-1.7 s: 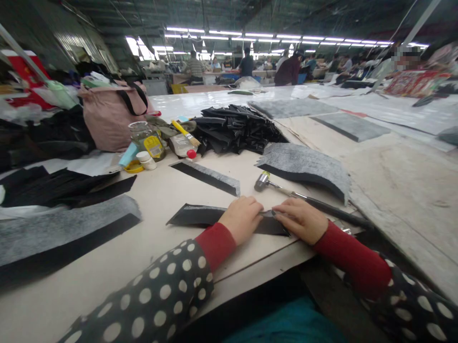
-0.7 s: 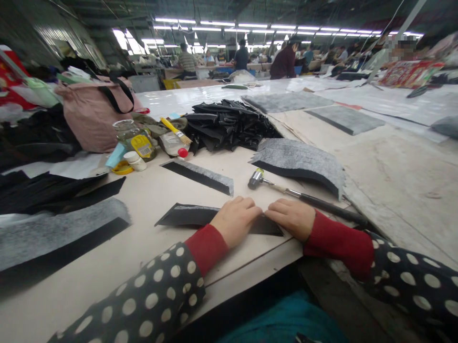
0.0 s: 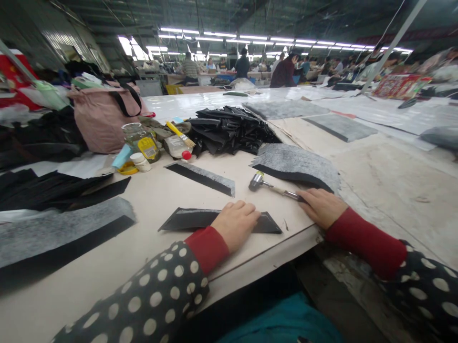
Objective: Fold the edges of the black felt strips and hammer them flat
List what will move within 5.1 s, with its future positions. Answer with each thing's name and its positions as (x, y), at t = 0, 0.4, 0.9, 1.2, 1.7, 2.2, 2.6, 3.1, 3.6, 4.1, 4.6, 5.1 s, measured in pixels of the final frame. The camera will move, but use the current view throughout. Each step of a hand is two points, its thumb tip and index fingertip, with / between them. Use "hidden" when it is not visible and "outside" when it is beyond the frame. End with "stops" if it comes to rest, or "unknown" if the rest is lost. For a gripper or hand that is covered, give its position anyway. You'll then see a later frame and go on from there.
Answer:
folded black felt strip: (212, 219) (206, 219) (205, 214) (214, 215) (214, 215) (211, 221) (212, 221) (209, 222) (209, 221) (211, 222) (210, 221) (202, 221)
mallet with black handle: (298, 197) (296, 205) (284, 219) (283, 213) (263, 208) (254, 218) (245, 203) (227, 218) (217, 201) (257, 171) (258, 178) (258, 178)
left hand: (256, 222)/(259, 217) (251, 215)/(247, 215) (238, 228)/(240, 223) (229, 232)/(237, 226) (229, 238)/(235, 230) (200, 232)/(203, 224) (200, 233)/(204, 225) (197, 236)/(203, 228) (197, 238)/(202, 232) (201, 232)/(204, 214) (194, 230)/(201, 215) (176, 220)/(187, 211)
right hand: (299, 202)/(294, 193) (310, 220)/(298, 207) (302, 236)/(286, 218) (301, 229)/(286, 207) (282, 228)/(266, 207) (271, 229)/(256, 212) (259, 220)/(246, 201) (240, 223)/(226, 209) (227, 216)/(216, 199) (260, 175)/(255, 166) (226, 218)/(219, 203) (228, 214)/(215, 213)

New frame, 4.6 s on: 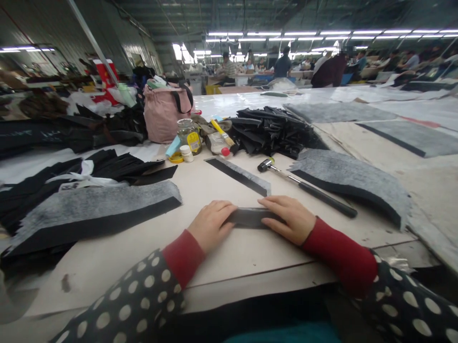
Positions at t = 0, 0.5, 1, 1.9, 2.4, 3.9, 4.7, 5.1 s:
folded black felt strip: (248, 218) (239, 216) (233, 214) (233, 216) (231, 218) (251, 219) (250, 128) (267, 102)
left hand: (231, 223)/(239, 210) (216, 210)/(226, 203) (207, 194)/(211, 194) (224, 212)/(228, 206) (221, 216)/(227, 212) (244, 215)/(249, 205) (240, 209)/(256, 202) (241, 210)/(251, 207)
right hand: (265, 219)/(258, 202) (265, 215)/(251, 212) (270, 214)/(254, 210) (242, 223)/(235, 210) (239, 218)/(233, 215) (262, 230)/(266, 216) (289, 111)/(278, 112) (295, 87)/(293, 85)

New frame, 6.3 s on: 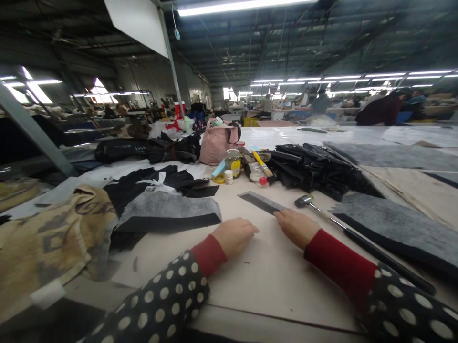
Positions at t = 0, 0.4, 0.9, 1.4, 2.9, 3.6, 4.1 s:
black felt strip with grey border: (273, 208) (276, 218) (288, 227) stops
plain black strip: hidden hidden hidden hidden hidden (281, 266) (285, 214)
left hand: (250, 236)/(258, 233) (213, 226)/(216, 220) (215, 228)/(217, 222) (213, 221)/(217, 223) unknown
right hand: (283, 221)/(278, 221) (283, 227)/(276, 229) (227, 231)/(222, 231) (226, 227)/(220, 225) (203, 234)/(202, 217) (304, 262)/(291, 247) (328, 221)/(324, 208)

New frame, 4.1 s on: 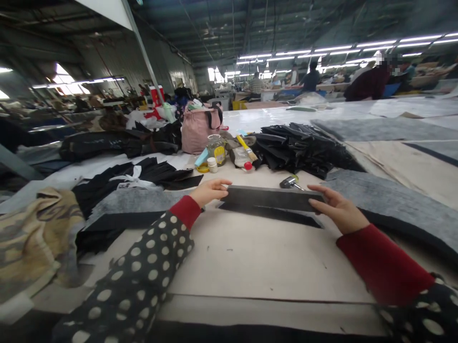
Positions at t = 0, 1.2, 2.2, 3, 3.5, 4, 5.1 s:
black felt strip with grey border: (269, 212) (269, 212) (269, 212) (265, 202) (288, 207) (256, 217) (257, 216)
plain black strip: (268, 198) (261, 209) (262, 209) (264, 211) (288, 217) (241, 224) (242, 224)
left hand: (229, 194)/(231, 185) (225, 202)/(228, 193) (225, 203)/(226, 202) (226, 205)/(227, 204) (280, 214)/(286, 216) (301, 228)/(302, 231) (305, 233)/(311, 231)
right hand: (309, 201)/(306, 188) (299, 210)/(297, 197) (302, 214)/(295, 203) (310, 223)/(303, 221) (311, 225)/(304, 223) (313, 234)/(305, 234) (313, 224)/(313, 226)

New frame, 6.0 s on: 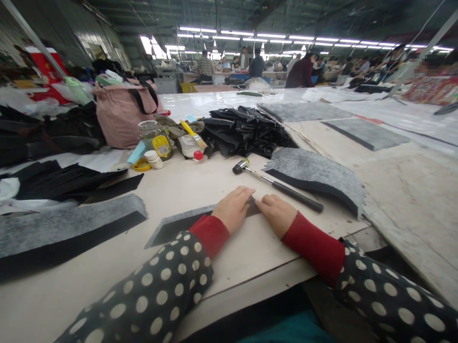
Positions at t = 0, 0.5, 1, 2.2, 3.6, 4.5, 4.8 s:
black felt strip with grey border: (207, 210) (207, 209) (208, 209) (205, 210) (203, 209) (235, 203) (237, 204)
plain black strip: (193, 221) (197, 221) (200, 219) (191, 221) (192, 219) (233, 215) (235, 215)
left hand: (247, 205)/(256, 194) (251, 206)/(258, 204) (252, 206)/(257, 204) (249, 205)/(246, 197) (239, 203)/(245, 203) (230, 204)/(239, 202) (231, 205)/(239, 204)
right hand: (264, 209)/(256, 207) (265, 208)/(256, 205) (268, 211)/(259, 210) (249, 196)/(251, 199) (256, 202)/(250, 202) (248, 206)/(253, 208) (251, 203)/(248, 203)

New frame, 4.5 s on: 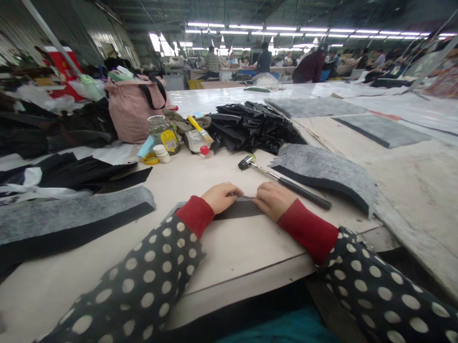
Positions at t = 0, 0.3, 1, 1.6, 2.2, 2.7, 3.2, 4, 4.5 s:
black felt strip with grey border: (240, 198) (242, 199) (236, 198) (236, 198) (227, 198) (225, 201) (216, 201) (210, 207) (216, 204)
plain black strip: (237, 210) (240, 209) (233, 209) (237, 207) (227, 210) (226, 210) (215, 213) (211, 216) (228, 221)
left hand: (234, 198)/(244, 197) (235, 199)/(243, 199) (230, 198)/(240, 195) (228, 200)/(238, 199) (219, 201)/(228, 197) (216, 203)/(225, 202) (205, 203)/(212, 198) (200, 210)/(213, 207) (194, 206)/(200, 186)
right hand: (252, 201)/(258, 203) (256, 198)/(252, 198) (250, 202)/(252, 202) (256, 201)/(241, 197) (239, 201)/(242, 199) (238, 203)/(230, 203) (229, 206)/(231, 205) (220, 209)/(218, 211) (232, 226)/(226, 215)

